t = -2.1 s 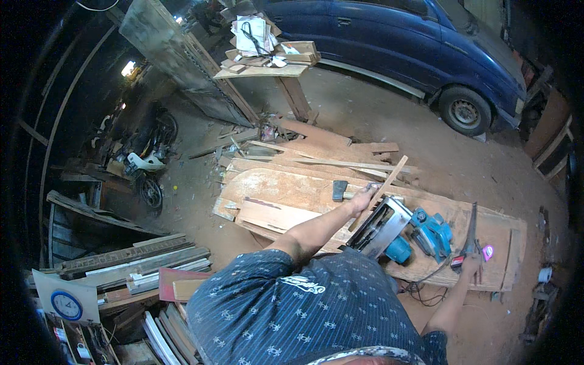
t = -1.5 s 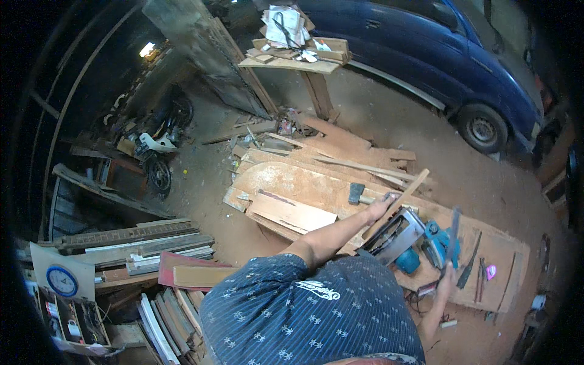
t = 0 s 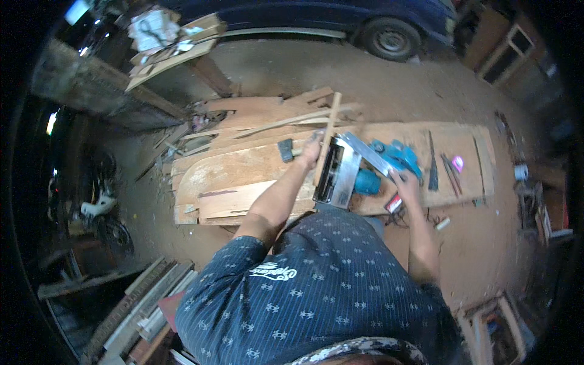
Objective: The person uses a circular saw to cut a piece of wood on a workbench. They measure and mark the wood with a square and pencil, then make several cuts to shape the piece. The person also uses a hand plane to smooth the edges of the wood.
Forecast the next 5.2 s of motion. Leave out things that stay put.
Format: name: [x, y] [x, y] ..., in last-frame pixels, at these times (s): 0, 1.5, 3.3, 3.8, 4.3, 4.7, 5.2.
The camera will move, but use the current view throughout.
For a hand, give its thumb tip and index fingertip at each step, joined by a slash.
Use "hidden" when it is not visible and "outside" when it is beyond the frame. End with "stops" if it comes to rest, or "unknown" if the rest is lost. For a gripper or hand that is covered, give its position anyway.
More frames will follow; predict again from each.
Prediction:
steel square with red handle: [374, 160] [368, 151] [363, 157] stops
right hand: [392, 171]/[396, 174] [386, 157]/[391, 162] stops

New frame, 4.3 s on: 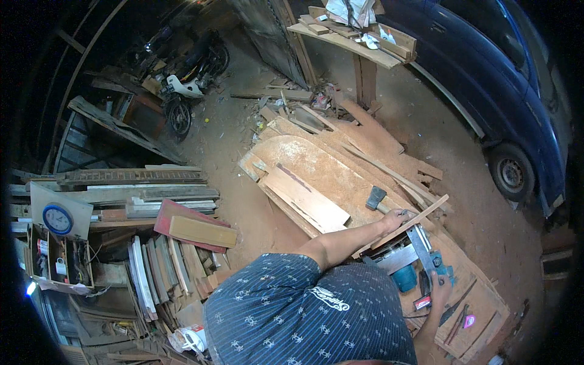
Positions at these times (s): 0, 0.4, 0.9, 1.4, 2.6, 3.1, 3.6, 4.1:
steel square with red handle: [423, 255] [422, 256] [423, 255] [422, 256] [423, 259] [423, 259] [451, 260] [454, 271]
right hand: [436, 273]/[437, 279] [434, 274]/[436, 279] [434, 273]/[437, 278] [432, 274]/[435, 279] [433, 276]/[435, 281] [433, 277]/[435, 281] [451, 282]/[451, 286] [449, 292]/[450, 297]

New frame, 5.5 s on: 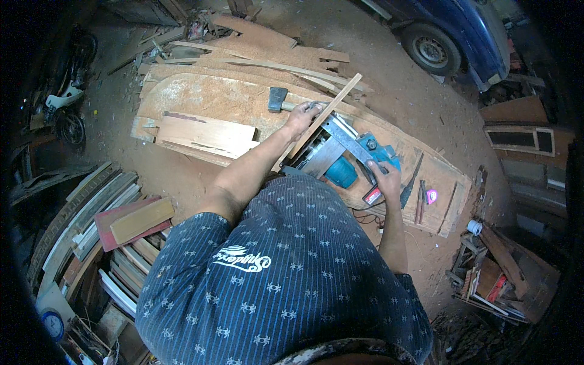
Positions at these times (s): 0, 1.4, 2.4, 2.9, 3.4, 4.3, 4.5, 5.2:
circular saw with wooden guide fence: [324, 153] [324, 152] [318, 148] [318, 148] [311, 154] [306, 150] [302, 150] [298, 154]
steel square with red handle: [353, 149] [427, 178] stops
left hand: [320, 107]/[323, 108] [319, 108]/[320, 108] [308, 109]/[312, 111] [309, 105]/[316, 108] [309, 110]/[310, 113] [288, 105]/[294, 114] [290, 107]/[295, 114] [283, 114]/[286, 115]
right hand: [371, 164]/[376, 166] [363, 139]/[354, 135] [343, 141]/[336, 138] [339, 133]/[331, 136] [335, 142]/[326, 145] [325, 143]/[313, 139] [321, 144]/[311, 143] [319, 91]/[318, 76]

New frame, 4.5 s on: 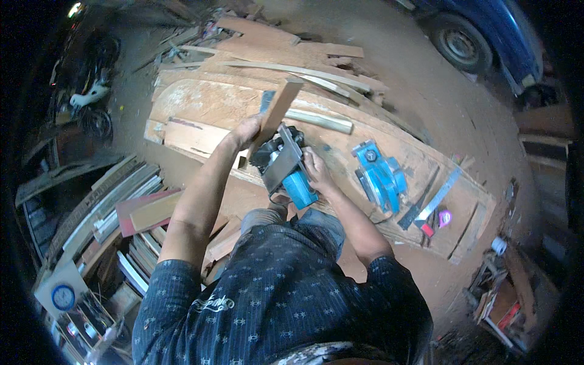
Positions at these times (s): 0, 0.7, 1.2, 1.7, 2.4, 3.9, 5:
pair of long thin wooden strips: [278, 68] [276, 70] [261, 46] [179, 113] [191, 213] [233, 360] outside
left hand: [272, 115]/[280, 122] [266, 123]/[273, 122] [207, 123]/[218, 121] [146, 110]/[163, 95] [160, 231]/[175, 195] outside outside
right hand: [306, 155]/[300, 152] [325, 91]/[324, 75] [331, 74]/[343, 73] [283, 226]/[289, 225] [317, 295]/[317, 278] [287, 332]/[274, 330] outside

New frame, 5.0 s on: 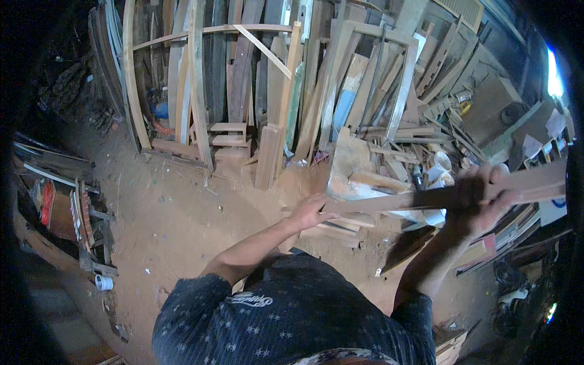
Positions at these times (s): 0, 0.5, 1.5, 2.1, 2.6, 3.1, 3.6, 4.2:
pair of long thin wooden strips: [438, 198] [359, 82] [318, 80] hidden hidden hidden hidden hidden
left hand: [334, 216]/[332, 200] [223, 207]/[219, 208] [221, 170]/[223, 181] [250, 176]/[249, 182] [303, 219]/[298, 221] outside/[445, 364] outside unknown
right hand: [517, 198]/[493, 176] [372, 44]/[366, 52] [323, 116]/[327, 115] [342, 265]/[337, 270] [313, 311]/[306, 314] [339, 364]/[335, 363] outside outside

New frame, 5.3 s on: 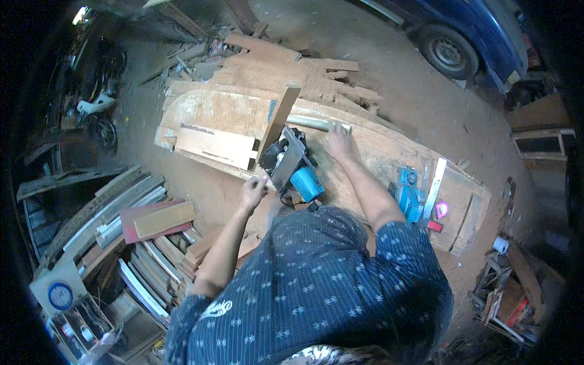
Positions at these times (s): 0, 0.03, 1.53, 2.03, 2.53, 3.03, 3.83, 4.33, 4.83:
circular saw with wooden guide fence: [288, 162] [288, 162] [292, 164] [293, 166] [292, 163] [324, 149] [332, 131] stops
axe with pale handle: [307, 121] [308, 121] [441, 227] stops
left hand: [265, 176]/[265, 186] [260, 177]/[261, 186] [257, 145]/[270, 152] [262, 148]/[270, 154] [261, 143]/[271, 151] [314, 126]/[311, 142] [313, 139]/[314, 138] [324, 138]/[324, 137] [323, 143]/[320, 141]
right hand: [326, 138]/[331, 124] [326, 134]/[330, 121] [344, 152]/[344, 152] [308, 146]/[297, 151] [307, 141]/[297, 145] [350, 152]/[354, 155] [322, 158]/[317, 166] [325, 148]/[325, 154] [324, 151]/[326, 156]

